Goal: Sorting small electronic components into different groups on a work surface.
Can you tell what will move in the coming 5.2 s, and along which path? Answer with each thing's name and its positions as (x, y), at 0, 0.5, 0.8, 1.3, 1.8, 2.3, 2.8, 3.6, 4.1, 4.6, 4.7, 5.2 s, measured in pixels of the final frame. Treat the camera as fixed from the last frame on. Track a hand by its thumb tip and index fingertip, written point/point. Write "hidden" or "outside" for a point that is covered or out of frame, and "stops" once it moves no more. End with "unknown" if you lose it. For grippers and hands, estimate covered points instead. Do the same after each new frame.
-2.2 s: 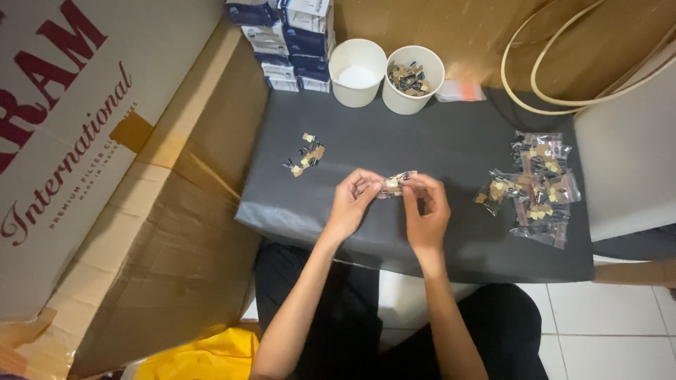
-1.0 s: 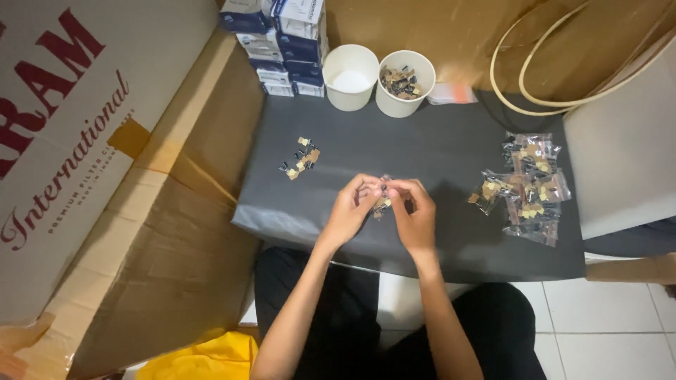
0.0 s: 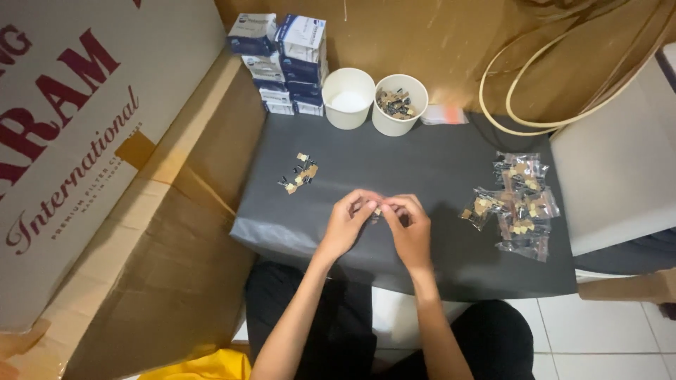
clear zip bag filled with components: (377, 212) (382, 218) (384, 219) (386, 218) (382, 221) (378, 208) (390, 202) (518, 186) (522, 181) (520, 186) (517, 184) (524, 187)
left hand: (377, 204)/(382, 198) (382, 208)/(380, 206) (379, 206)/(379, 203) (378, 208)/(378, 206) (386, 210)/(385, 207) (367, 199)/(368, 199) (389, 205)/(384, 205) (517, 186)/(496, 193) (504, 179)/(495, 175) (497, 178)/(489, 171) (491, 173)/(482, 167) (364, 170)/(363, 171)
right hand: (383, 205)/(385, 201) (383, 204)/(385, 203) (388, 203)/(389, 201) (395, 204)/(395, 204) (384, 209)/(384, 208) (369, 217)/(375, 207) (398, 204)/(398, 201) (538, 192)/(540, 184) (577, 188)/(574, 182) (556, 179)/(544, 181) (546, 177)/(535, 179) (371, 177)/(370, 172)

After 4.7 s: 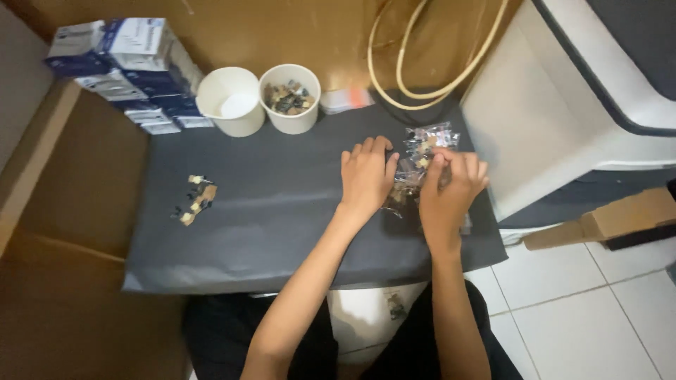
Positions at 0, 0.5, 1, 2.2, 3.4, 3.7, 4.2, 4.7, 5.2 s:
small black and gold component: hidden hidden hidden (223, 203) (221, 210) (221, 210) (262, 207) (310, 199) (313, 195)
left hand: (396, 156)/(387, 151) (255, 184)/(254, 185) (202, 207)/(191, 196) (193, 207)/(190, 203) (198, 207)/(201, 205) (190, 206)/(194, 207) (251, 212)/(248, 204) (300, 203)/(304, 197) (299, 202)/(307, 192)
right hand: (440, 152)/(432, 156) (271, 187)/(268, 182) (222, 193)/(217, 190) (226, 192)/(223, 192) (218, 224)/(214, 203) (220, 230)/(216, 206) (270, 210)/(266, 200) (313, 211)/(306, 184) (322, 204)/(309, 182)

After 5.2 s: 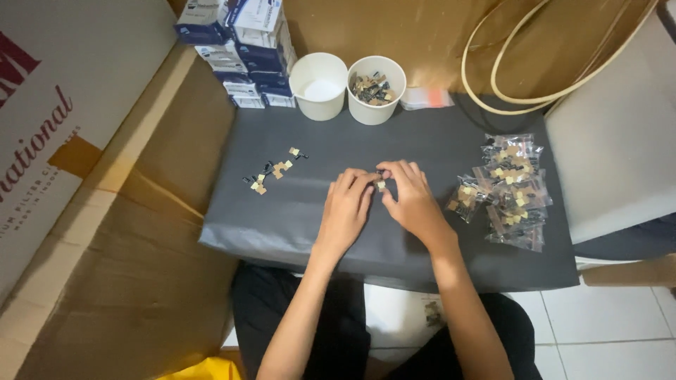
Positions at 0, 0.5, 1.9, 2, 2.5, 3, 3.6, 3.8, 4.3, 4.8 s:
small black and gold component: (380, 185) hidden hidden hidden hidden hidden (370, 170) stops
small black and gold component: (297, 152) (297, 152) (337, 177) (347, 178) (376, 181) (379, 182) (381, 183) (381, 183) (381, 183) hidden
small black and gold component: hidden hidden hidden hidden (272, 169) (272, 169) (272, 169) (273, 170) (282, 175) (363, 180)
left hand: (370, 188)/(379, 180) (271, 164)/(270, 153) (326, 180)/(327, 174) (336, 182)/(334, 172) (361, 184)/(366, 169) (358, 181)/(363, 169) (260, 187)/(245, 166) (263, 185)/(254, 166) (269, 182)/(271, 173) (351, 184)/(350, 182)
right hand: (387, 195)/(379, 171) (348, 168)/(345, 159) (341, 182)/(341, 181) (350, 182)/(352, 181) (379, 171)/(377, 171) (389, 172)/(378, 169) (281, 189)/(278, 166) (272, 180)/(269, 164) (290, 179)/(292, 178) (366, 185)/(371, 182)

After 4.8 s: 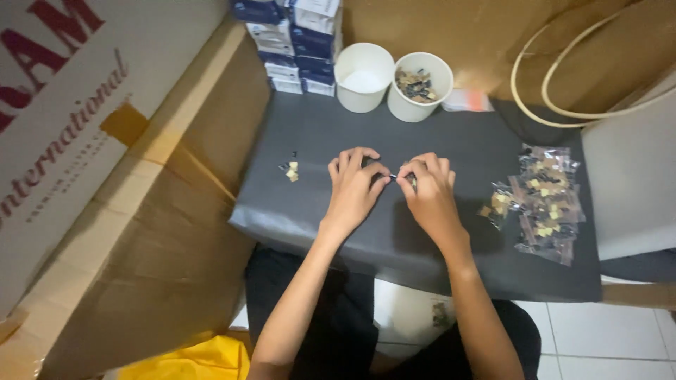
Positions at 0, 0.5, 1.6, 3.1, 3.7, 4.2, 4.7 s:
small black and gold component: (397, 177) (413, 179) (414, 185) hidden hidden hidden hidden
small black and gold component: (292, 175) (292, 175) (292, 175) (362, 198) (380, 203) (396, 194) (393, 194)
left hand: (386, 180)/(385, 178) (394, 184)/(396, 178) (274, 178)/(279, 159) (352, 212)/(345, 178) (373, 216)/(369, 179) (397, 196)/(395, 158) (394, 191)/(400, 165)
right hand: (399, 182)/(405, 180) (415, 180)/(419, 181) (293, 186)/(293, 175) (389, 204)/(390, 183) (403, 204)/(403, 189) (443, 160)/(442, 150) (442, 105)/(445, 95)

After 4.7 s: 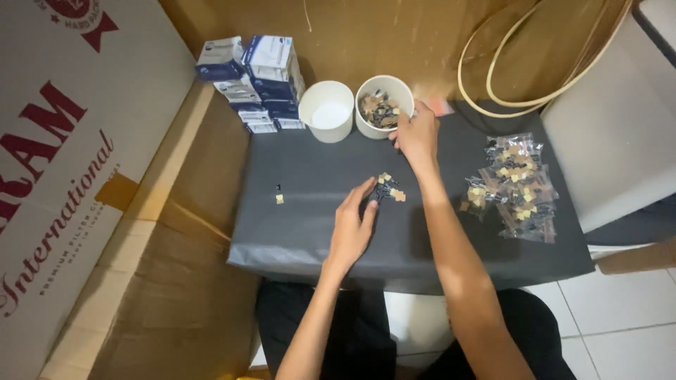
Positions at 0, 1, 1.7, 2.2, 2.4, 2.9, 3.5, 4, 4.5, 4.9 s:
white paper cup of components: (383, 106) (272, 161) (274, 159) (280, 156) (280, 158) (279, 157) (280, 155) (275, 160) (369, 111) (383, 110)
left hand: (373, 201)/(374, 176) (259, 181)/(242, 161) (265, 185)/(248, 168) (267, 180)/(252, 164) (267, 180)/(252, 167) (266, 178)/(252, 166) (262, 170)/(259, 150) (283, 177)/(241, 149) (368, 133)/(338, 98) (377, 134)/(366, 109)
right hand: (402, 115)/(404, 106) (301, 164)/(297, 140) (303, 163)/(326, 129) (309, 162)/(304, 134) (304, 163)/(303, 133) (304, 166)/(314, 133) (292, 158)/(303, 129) (282, 180)/(298, 135) (362, 145)/(393, 90) (376, 139)/(405, 101)

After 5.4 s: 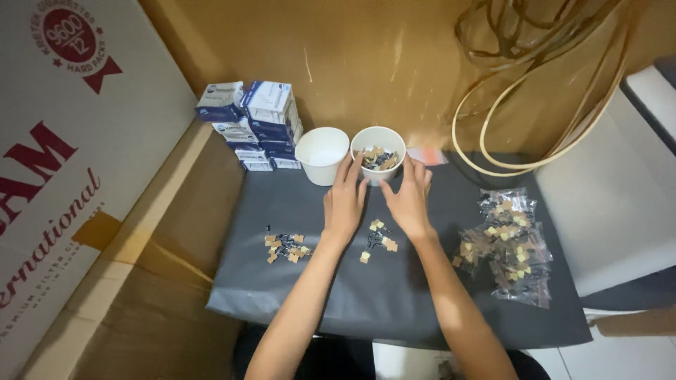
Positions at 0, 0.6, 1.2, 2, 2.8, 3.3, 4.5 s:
stack of empty zip bags: (427, 156) (427, 156) (427, 156) (424, 175) stops
empty clear zip bag: hidden hidden hidden hidden hidden (425, 156) (424, 226)
left hand: (367, 179)/(361, 153) (368, 181)/(368, 160) (365, 181)/(368, 168) (364, 180)/(368, 167) (369, 182)/(372, 170) (368, 183)/(374, 172) (352, 256)/(356, 247)
right hand: (382, 184)/(403, 152) (401, 172)/(411, 152) (420, 161)/(416, 166) (431, 202)/(425, 173) (443, 183)/(429, 174) (434, 164)/(428, 155) (424, 237)/(435, 218)

